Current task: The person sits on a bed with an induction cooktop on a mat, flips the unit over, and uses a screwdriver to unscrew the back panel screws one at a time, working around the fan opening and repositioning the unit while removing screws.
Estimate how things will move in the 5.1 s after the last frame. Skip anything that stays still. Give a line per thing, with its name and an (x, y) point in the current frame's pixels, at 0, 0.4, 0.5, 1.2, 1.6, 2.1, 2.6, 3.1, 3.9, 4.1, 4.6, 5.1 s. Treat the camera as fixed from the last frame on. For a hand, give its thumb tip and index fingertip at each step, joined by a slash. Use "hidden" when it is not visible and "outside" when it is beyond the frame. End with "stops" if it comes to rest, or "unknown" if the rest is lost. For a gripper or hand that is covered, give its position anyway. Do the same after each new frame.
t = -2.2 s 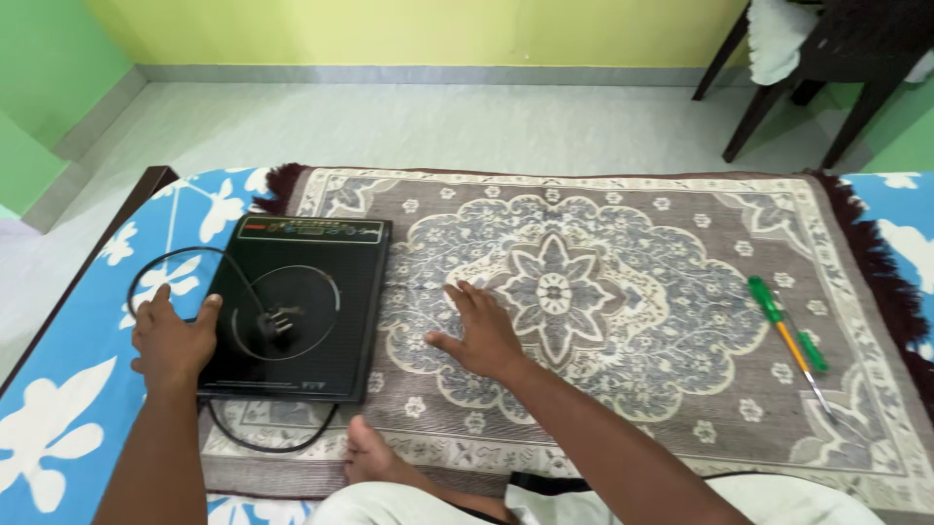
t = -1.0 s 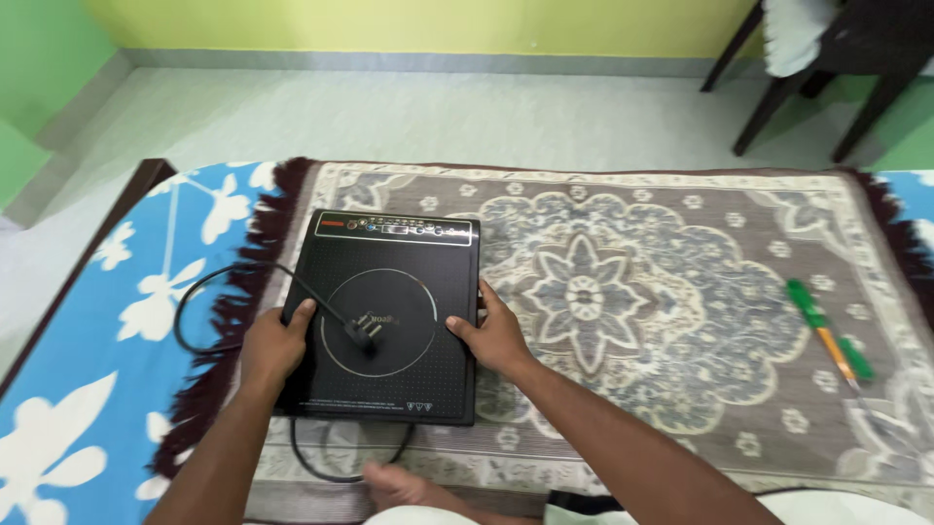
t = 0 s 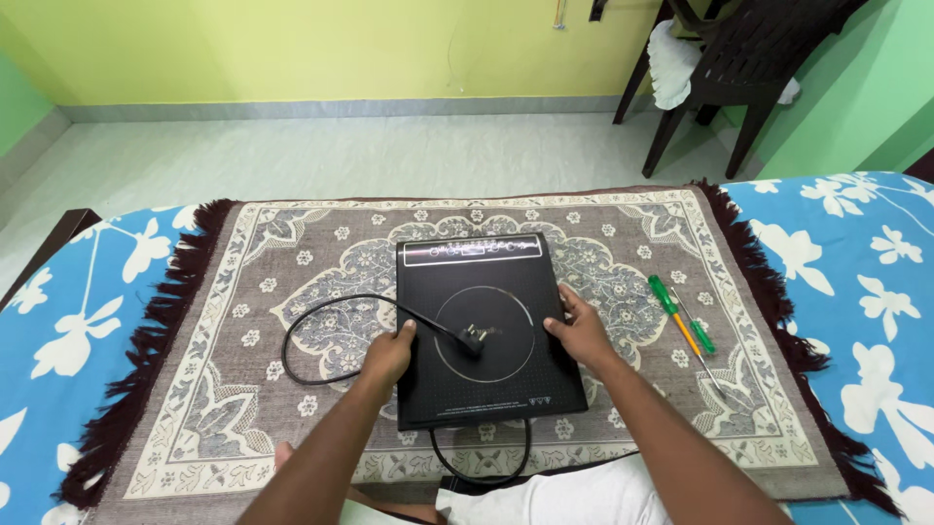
black induction cooktop: (485, 330) (483, 340) (483, 340) (483, 340) (482, 338) (472, 335) (497, 288) (553, 276) (533, 286) (531, 286) (523, 290) (514, 293)
black power cord with plug: (471, 341) (469, 350) (469, 350) (364, 299) (382, 317) (375, 314) (356, 323) (279, 346) stops
left hand: (412, 318)/(411, 341) (426, 339)/(385, 316) (433, 348)/(409, 297) (351, 308)/(349, 301) (374, 337)/(370, 337) (379, 361)/(384, 348) (254, 368)/(264, 362) (85, 378)/(112, 356) (348, 307)/(325, 279) (408, 307)/(387, 282) (459, 345)/(446, 338) (444, 341)/(431, 333)
right hand: (542, 322)/(556, 276) (539, 328)/(558, 285) (538, 323)/(560, 283) (535, 332)/(546, 298) (538, 323)/(545, 331) (527, 309)/(521, 332) (561, 283)/(543, 298) (606, 287)/(592, 304) (550, 330)/(560, 371) (562, 319)/(578, 352) (596, 287)/(621, 271) (583, 305)/(613, 312)

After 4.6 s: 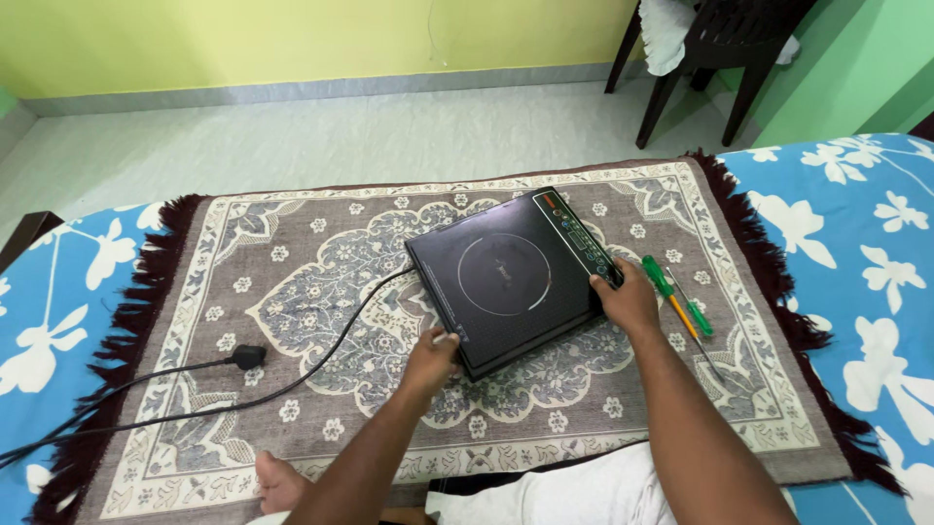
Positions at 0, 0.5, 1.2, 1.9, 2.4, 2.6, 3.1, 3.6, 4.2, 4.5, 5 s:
black induction cooktop: (514, 279) (505, 281) (483, 295) (479, 303) (476, 307) (476, 314) (476, 344) (474, 346) (437, 326) (431, 312) (532, 301)
left hand: (452, 338)/(439, 331) (436, 335)/(424, 327) (204, 319)/(152, 293) (407, 369)/(372, 303) (434, 373)/(432, 323) (422, 371)/(421, 315) (380, 340)/(358, 349) (388, 342)/(399, 368) (344, 293)/(360, 320) (376, 289)/(394, 306) (473, 323)/(479, 289)
right hand: (587, 270)/(613, 253) (575, 290)/(607, 295) (549, 334)/(586, 363) (512, 295)/(551, 286) (500, 266)/(526, 227) (510, 279)/(542, 249) (531, 330)/(564, 344) (534, 320)/(554, 336) (513, 322)/(511, 334) (495, 321)/(478, 345) (608, 262)/(565, 251)

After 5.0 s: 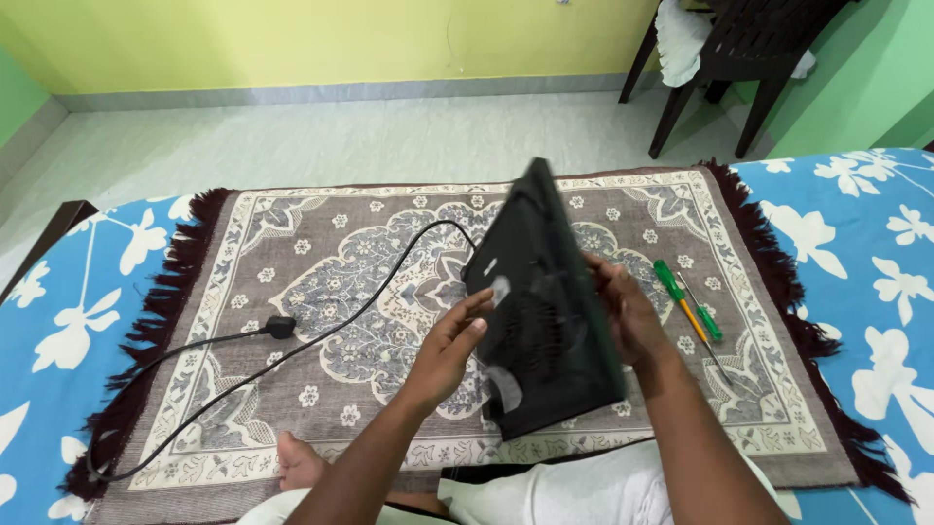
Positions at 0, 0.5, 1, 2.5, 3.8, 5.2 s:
black induction cooktop: (541, 303) (560, 315) (509, 345) stops
silver label sticker: (504, 388) (522, 382) (481, 395) (481, 396) (475, 386) (556, 275)
left hand: (482, 323)/(489, 290) (461, 346)/(444, 334) (450, 347)/(424, 320) (458, 378)/(454, 375) (456, 366)/(451, 362) (458, 346)/(455, 339)
right hand: (617, 269)/(575, 257) (629, 289)/(608, 276) (573, 318)/(569, 327) (499, 379)/(502, 375) (489, 369)/(493, 366) (569, 285)/(568, 285)

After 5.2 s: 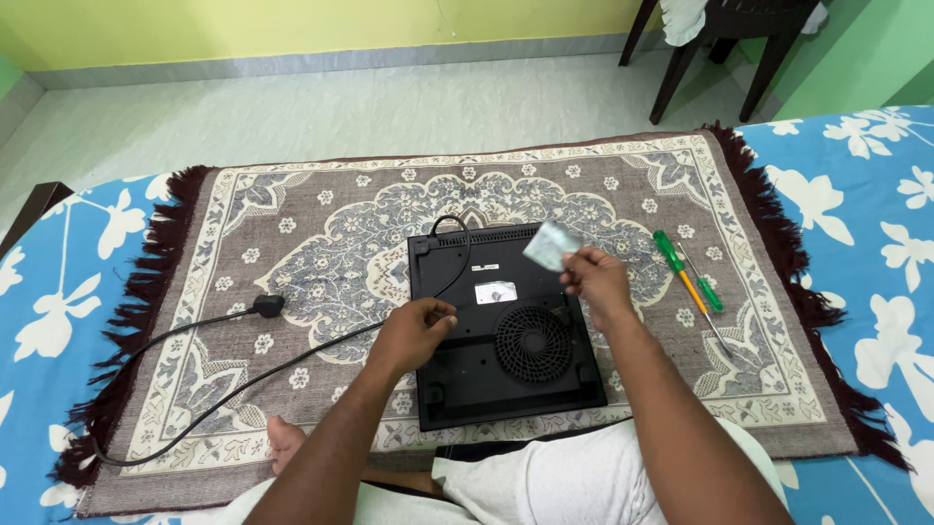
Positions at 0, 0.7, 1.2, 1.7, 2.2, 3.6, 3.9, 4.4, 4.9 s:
black induction cooktop: (504, 324) (504, 324) (504, 324) (504, 322) (502, 322) (462, 317) (471, 307) stops
silver label sticker: (552, 246) (665, 233) stops
green screwdriver with yellow shaft: (687, 280) (687, 280) (687, 280) (687, 280) (687, 280) (687, 280) (687, 280) (689, 278) (646, 294)
left hand: (452, 321)/(449, 314) (440, 322)/(438, 310) (419, 304)/(392, 267) (429, 338)/(403, 375) (448, 389)/(418, 369) (389, 338)/(363, 341) (418, 361)/(387, 363) (431, 384)/(400, 386) (428, 384)/(398, 366)
right hand: (566, 257)/(565, 257) (570, 264)/(570, 254) (519, 304)/(517, 284) (560, 292)/(577, 302) (562, 292)/(573, 311) (533, 310)/(538, 332) (541, 282)/(553, 293) (653, 276)/(676, 253) (627, 263)/(638, 261)

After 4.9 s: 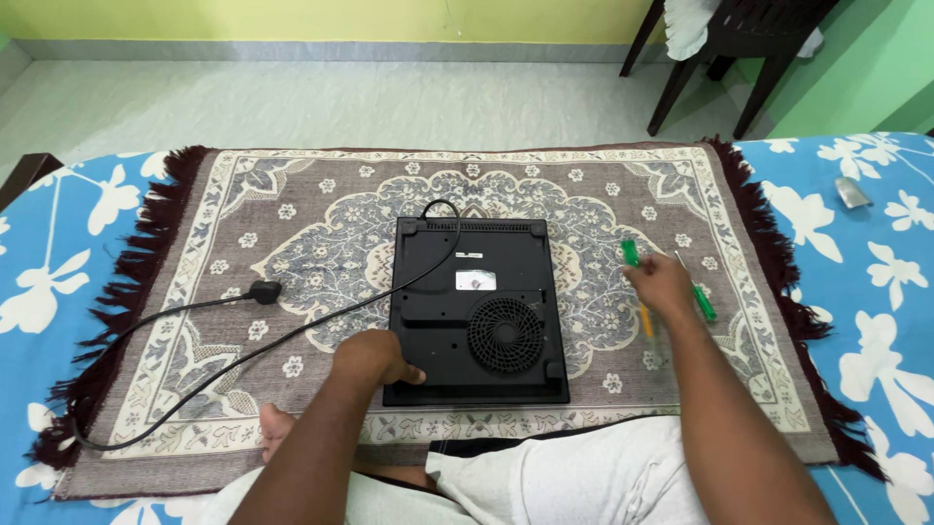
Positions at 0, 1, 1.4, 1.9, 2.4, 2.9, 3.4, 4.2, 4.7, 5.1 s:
green screwdriver with yellow shaft: (642, 302) (491, 301) (470, 305) (467, 307) (469, 309) (467, 309) (464, 312) (458, 309) (427, 269) (435, 282)
left hand: (420, 383)/(390, 364) (480, 315)/(485, 300) (459, 311)/(470, 300) (456, 311)/(471, 300) (455, 311)/(462, 306) (452, 311)/(460, 305) (452, 313)/(457, 310) (444, 311)/(453, 303) (438, 275)/(447, 275) (401, 261)/(409, 253)
right hand: (623, 270)/(633, 268) (521, 289)/(521, 280) (484, 317)/(481, 280) (479, 312)/(478, 303) (473, 315)/(489, 308) (470, 317)/(499, 316) (477, 318)/(484, 317) (488, 319)/(492, 305) (500, 318)/(487, 296) (485, 321)/(476, 297)

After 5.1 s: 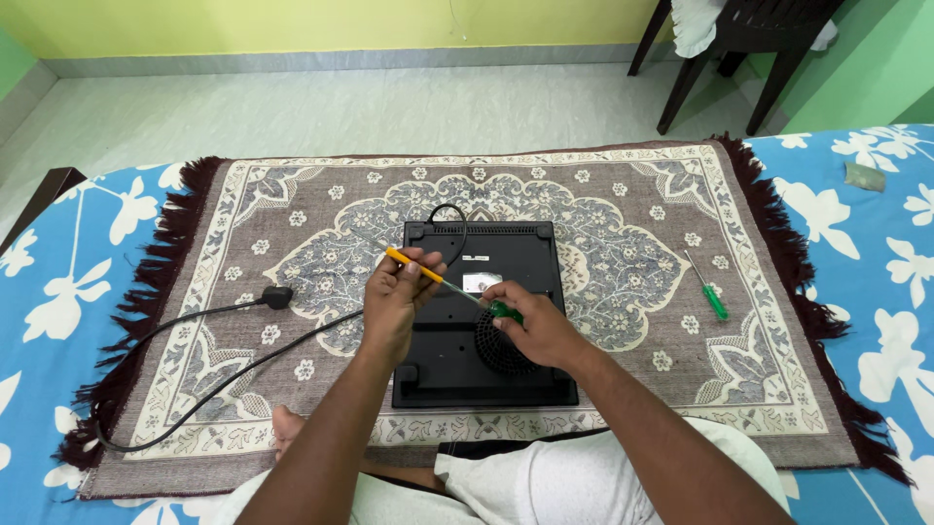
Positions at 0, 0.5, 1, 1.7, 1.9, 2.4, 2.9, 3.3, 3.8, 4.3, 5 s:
green screwdriver with yellow shaft: (445, 283) (445, 283) (447, 284) (447, 286) (449, 286) (468, 291) (473, 297) (468, 303) (465, 302) (463, 299) (481, 290)
left hand: (412, 262)/(420, 255) (410, 262)/(417, 257) (412, 265)/(418, 259) (415, 267)/(419, 261) (419, 268)/(425, 262) (454, 285)/(458, 278) (463, 293)/(468, 286) (463, 298)/(468, 295) (464, 295)/(467, 297) (396, 259)/(417, 263) (410, 267)/(426, 269)
right hand: (495, 321)/(486, 298) (494, 322)/(486, 298) (494, 323)/(487, 299) (496, 323)/(488, 299) (494, 325)/(488, 298) (496, 319)/(500, 293) (497, 320)/(501, 299) (494, 330)/(497, 303) (490, 333)/(492, 308) (485, 327)/(489, 310) (524, 308)/(530, 291)

